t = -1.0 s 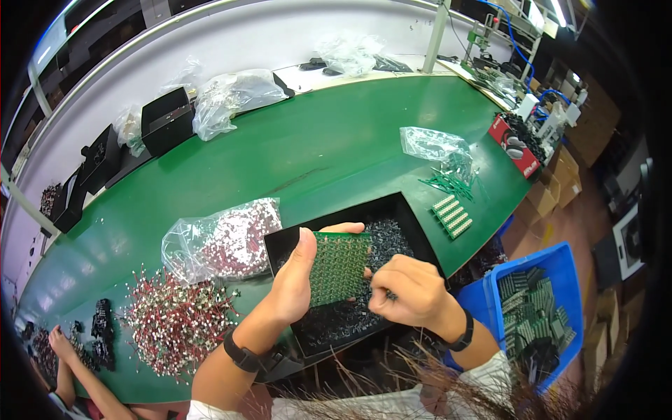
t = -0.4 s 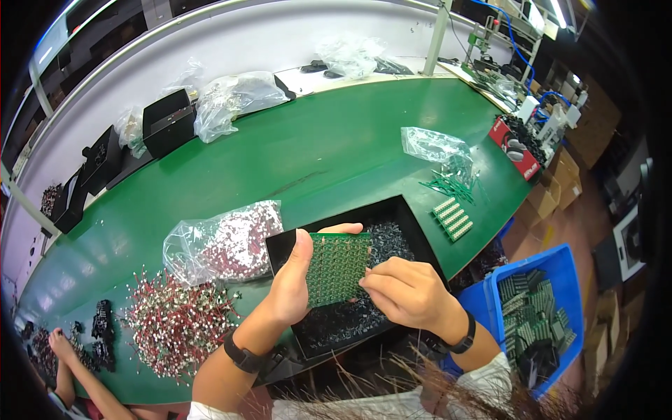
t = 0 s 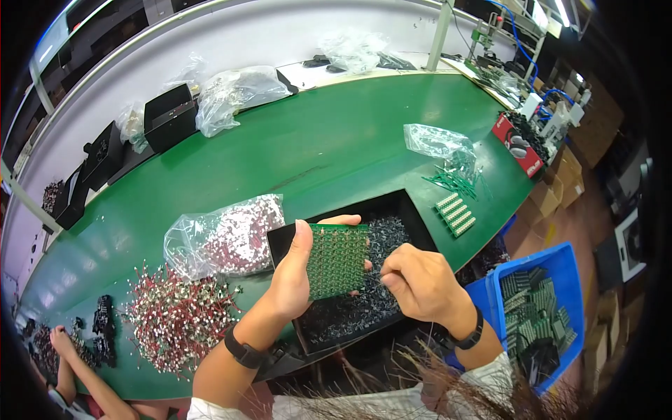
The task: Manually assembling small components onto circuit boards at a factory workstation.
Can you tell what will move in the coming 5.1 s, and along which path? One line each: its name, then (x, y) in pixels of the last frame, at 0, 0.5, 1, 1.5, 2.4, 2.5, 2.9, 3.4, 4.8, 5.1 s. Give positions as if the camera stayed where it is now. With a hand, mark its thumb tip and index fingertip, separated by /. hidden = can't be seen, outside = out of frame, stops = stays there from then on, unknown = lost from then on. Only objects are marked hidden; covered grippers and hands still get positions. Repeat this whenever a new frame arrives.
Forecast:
green circuit board panel: (336, 261) (336, 262) (332, 257) (331, 259) (337, 261) (338, 262) (337, 261) (335, 259) (340, 266) (349, 276)
left hand: (298, 214)/(358, 219) (288, 214)/(355, 215) (279, 210)/(348, 210) (280, 211)/(351, 213) (290, 215)/(354, 216) (294, 216)/(357, 217) (298, 215)/(359, 217) (294, 214)/(355, 216) (304, 219)/(359, 222) (331, 261)/(358, 227)
right hand: (381, 280)/(383, 274) (372, 283)/(365, 278) (370, 289)/(363, 283) (377, 283)/(378, 280) (344, 297)/(342, 292) (349, 299)/(348, 292) (348, 297)/(347, 293) (344, 301)/(338, 292) (396, 282)/(391, 268) (410, 318)/(411, 312)

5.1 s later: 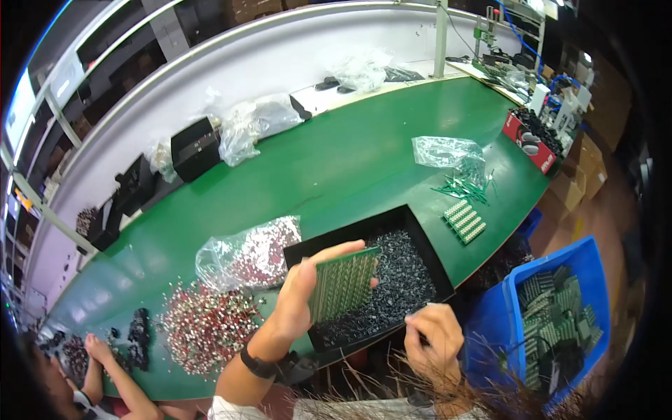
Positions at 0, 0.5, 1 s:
green circuit board panel: (343, 285) (388, 308) (390, 362)
left hand: (322, 271)/(355, 242) (408, 337)/(405, 279) (394, 398)/(399, 382)
right hand: (412, 324)/(411, 318) (406, 361)/(406, 355) (409, 371)/(415, 342)

